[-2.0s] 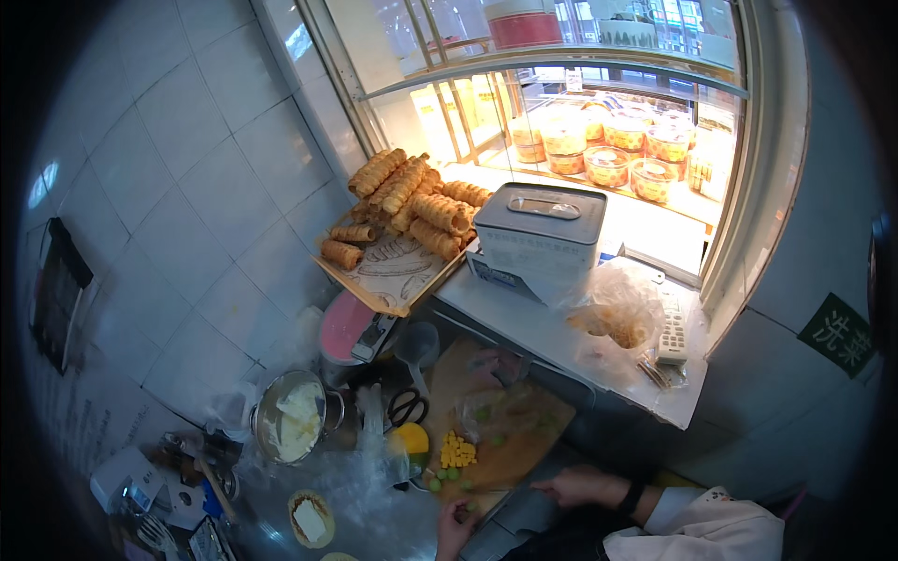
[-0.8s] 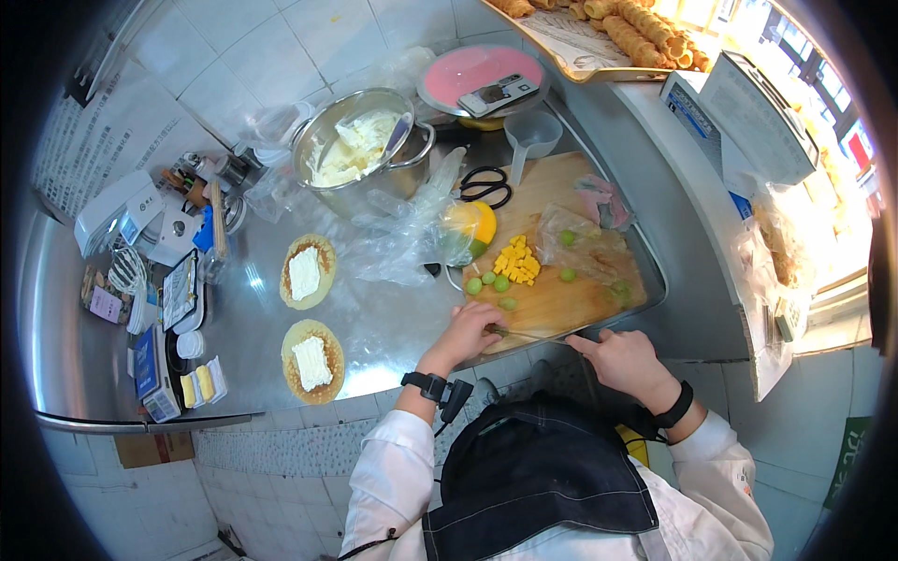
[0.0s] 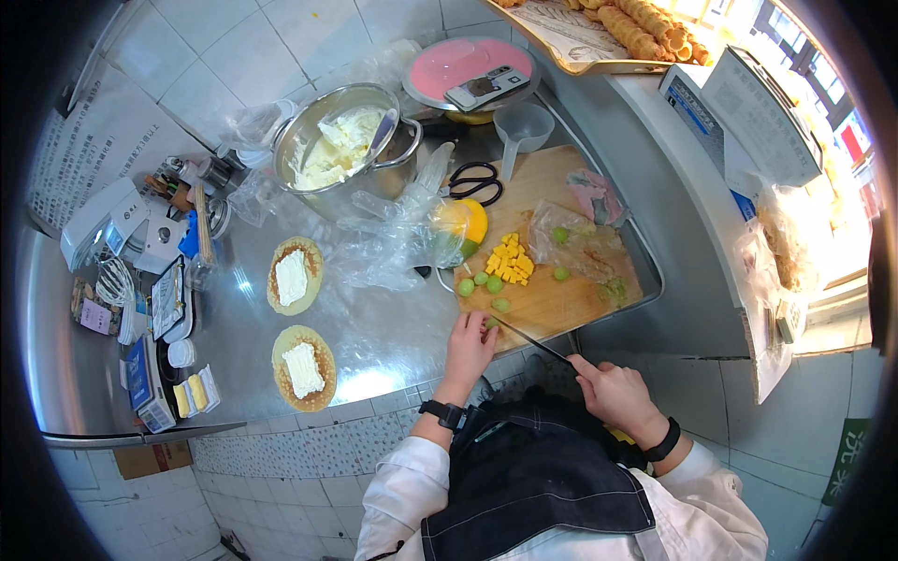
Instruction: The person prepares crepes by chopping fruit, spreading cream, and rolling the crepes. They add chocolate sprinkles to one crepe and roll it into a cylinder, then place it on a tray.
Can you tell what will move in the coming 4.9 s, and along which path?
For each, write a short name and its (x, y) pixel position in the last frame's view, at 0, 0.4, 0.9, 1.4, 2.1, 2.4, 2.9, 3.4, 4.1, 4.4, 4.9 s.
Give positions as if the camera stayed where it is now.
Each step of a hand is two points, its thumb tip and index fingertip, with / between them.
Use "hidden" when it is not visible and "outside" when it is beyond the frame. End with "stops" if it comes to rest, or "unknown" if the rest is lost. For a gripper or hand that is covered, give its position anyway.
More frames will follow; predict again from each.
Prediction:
small kitchen knife: (540, 345) (537, 344) (536, 350) (548, 356) (549, 361) (559, 341) (569, 342) (551, 338) (539, 340) (538, 352) (532, 348)
green grape: (466, 288) (466, 288) (466, 288) (466, 288) (466, 288) (466, 288) (466, 288) (462, 292) (481, 327) stops
left hand: (495, 329)/(487, 319) (496, 329)/(487, 319) (492, 332)/(486, 321) (491, 332)/(485, 322) (488, 326)/(481, 318) (500, 322)/(488, 305) (483, 321)/(470, 299) (466, 295)/(457, 281) (486, 330)/(473, 324) stops
right hand: (583, 381)/(576, 360) (583, 382)/(571, 357) (579, 389)/(572, 362) (591, 390)/(585, 365) (590, 392)/(582, 373) (589, 375)/(584, 354) (595, 370)/(584, 346) (577, 363)/(562, 340) (575, 370)/(566, 347) (583, 386)/(572, 362) (574, 378)/(565, 358)

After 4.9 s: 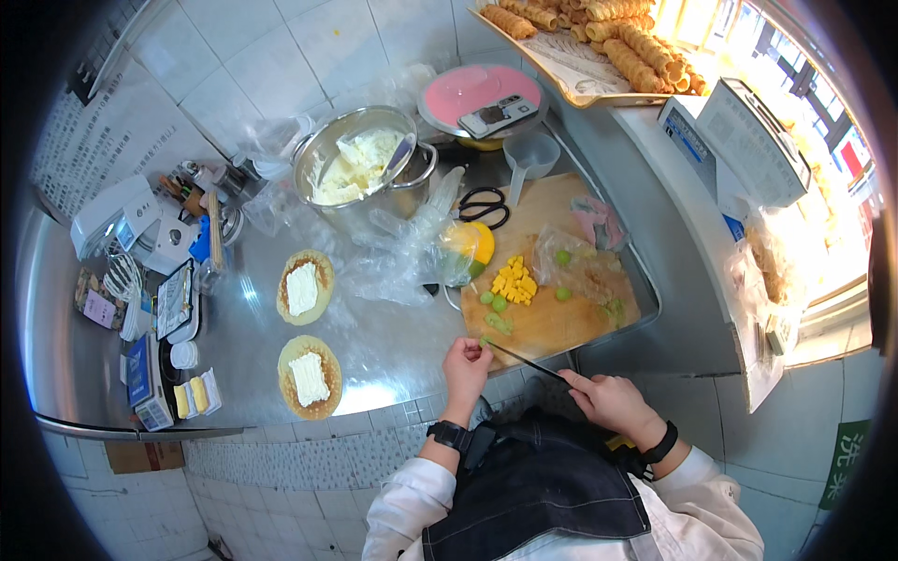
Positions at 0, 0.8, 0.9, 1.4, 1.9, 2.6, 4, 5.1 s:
left hand: (487, 345)/(478, 346) (486, 353)/(475, 342) (486, 354)/(475, 345) (483, 356)/(479, 347) (482, 361)/(485, 349) (498, 362)/(497, 345) (498, 354)/(486, 343) (492, 356)/(486, 346)

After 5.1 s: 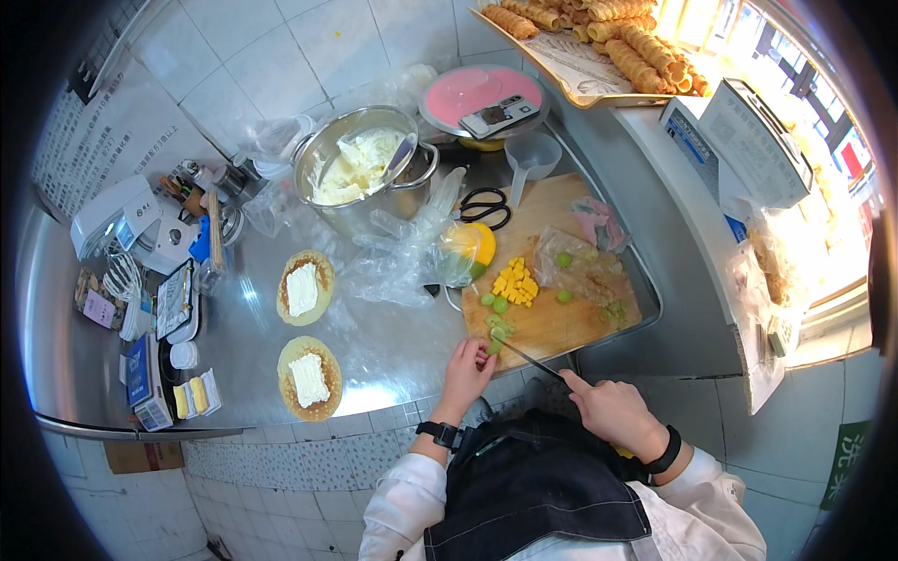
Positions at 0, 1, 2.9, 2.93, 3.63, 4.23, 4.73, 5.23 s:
small kitchen knife: (536, 363) (529, 371) (548, 359) (550, 361) (549, 363) (561, 365) (538, 369) (538, 369)
right hand: (577, 400)/(570, 373) (570, 404)/(562, 378) (588, 389)/(578, 370) (590, 390)/(579, 371) (605, 384)/(583, 368) (611, 390)/(596, 374) (579, 401)/(573, 380) (582, 400)/(575, 381)

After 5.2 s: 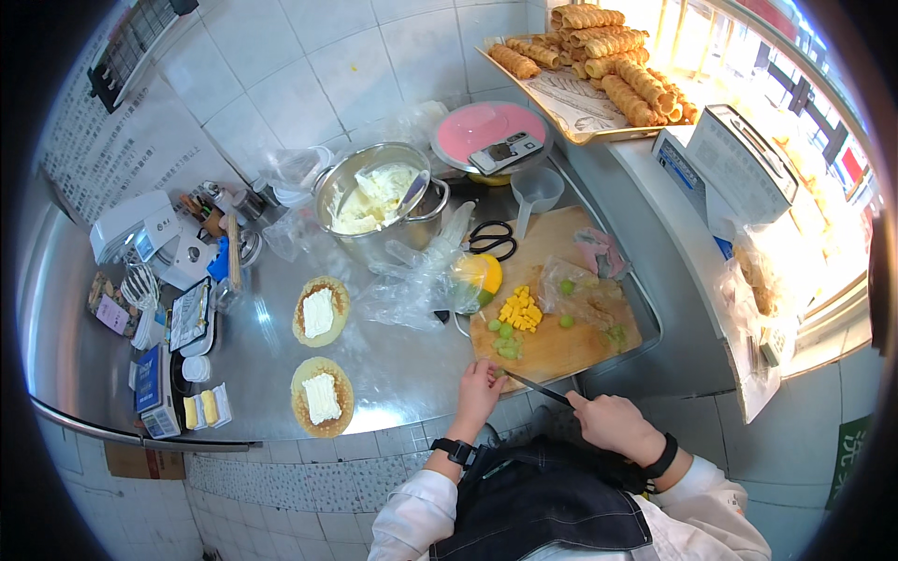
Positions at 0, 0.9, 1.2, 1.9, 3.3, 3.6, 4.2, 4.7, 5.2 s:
small kitchen knife: (542, 390) (552, 404) (535, 397) (558, 368) (545, 355) (545, 353) (553, 358) (540, 378) (545, 395)
green grape: (494, 325) (494, 325) (494, 325) (494, 325) (467, 371) (489, 337) (475, 371) (483, 383) (497, 372)
left hand: (503, 378)/(494, 370) (501, 381)/(493, 374) (498, 383)/(493, 377) (491, 334)/(485, 324) (471, 374)/(467, 361) (495, 348)/(493, 328) (480, 377)/(476, 364) (487, 391)/(483, 378) (499, 378)/(490, 371)
right hand: (583, 418)/(577, 401) (596, 438)/(583, 409) (573, 433)/(564, 405) (587, 408)/(585, 383) (574, 384)/(566, 364) (579, 388)/(574, 368) (586, 394)/(577, 374) (574, 404)/(564, 385) (581, 426)/(572, 404)

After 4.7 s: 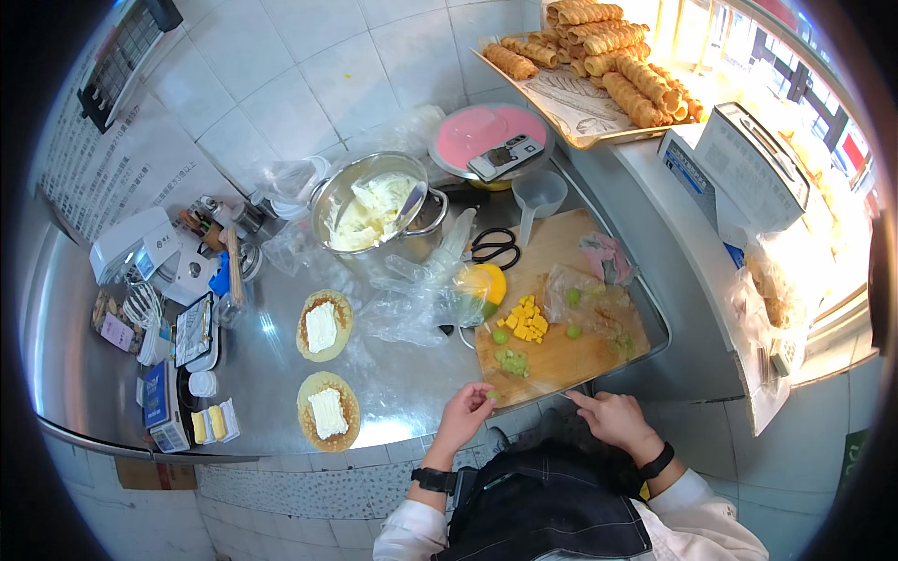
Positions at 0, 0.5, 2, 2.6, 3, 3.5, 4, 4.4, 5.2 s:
small kitchen knife: (547, 388) (553, 406) (559, 415) (547, 404) (543, 398) (547, 403) (545, 407) (555, 414) (558, 419)
green grape: (490, 394) (504, 383) stops
left hand: (493, 402)/(490, 389) (506, 388)/(496, 382) (502, 398)/(501, 385) (500, 394)/(504, 385) (501, 393)/(504, 384) (507, 392)/(499, 383) stops
right hand: (582, 414)/(572, 395) (589, 436)/(580, 415) (593, 437)/(582, 419) (597, 429)/(578, 410) (589, 420)/(579, 407) (585, 434)/(579, 415) (582, 439)/(576, 419) (591, 443)/(584, 422) (595, 445)/(586, 424)

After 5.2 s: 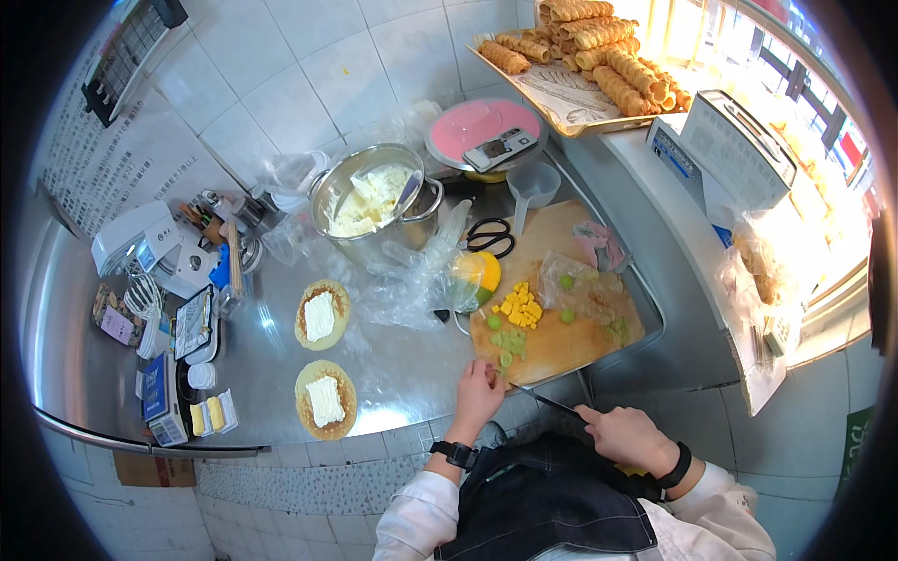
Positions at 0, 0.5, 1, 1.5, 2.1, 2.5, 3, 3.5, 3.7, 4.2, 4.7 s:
small kitchen knife: (553, 404) (572, 375) (556, 362) (544, 389) (554, 398) (555, 398) (546, 392) (544, 388) (542, 387) (550, 393) (537, 389)
green grape: (498, 376) (505, 351) (473, 385) (481, 386) (504, 380) (506, 377) (505, 376) (503, 371) stops
left hand: (501, 375)/(493, 370) (511, 363)/(503, 355) (475, 388)/(474, 378) (484, 389)/(482, 378) (497, 384)/(504, 371) (504, 385)/(504, 372) (506, 383)/(509, 372) (507, 377)/(498, 370) stops
right hand: (590, 431)/(581, 410) (602, 411)/(598, 391) (582, 395)/(573, 373) (580, 413)/(569, 394) (589, 424)/(579, 404) (592, 425)/(582, 405) (587, 419)/(573, 399) (584, 419)/(576, 397) (581, 421)/(574, 399) (588, 428)/(580, 404) (574, 423)/(566, 399)

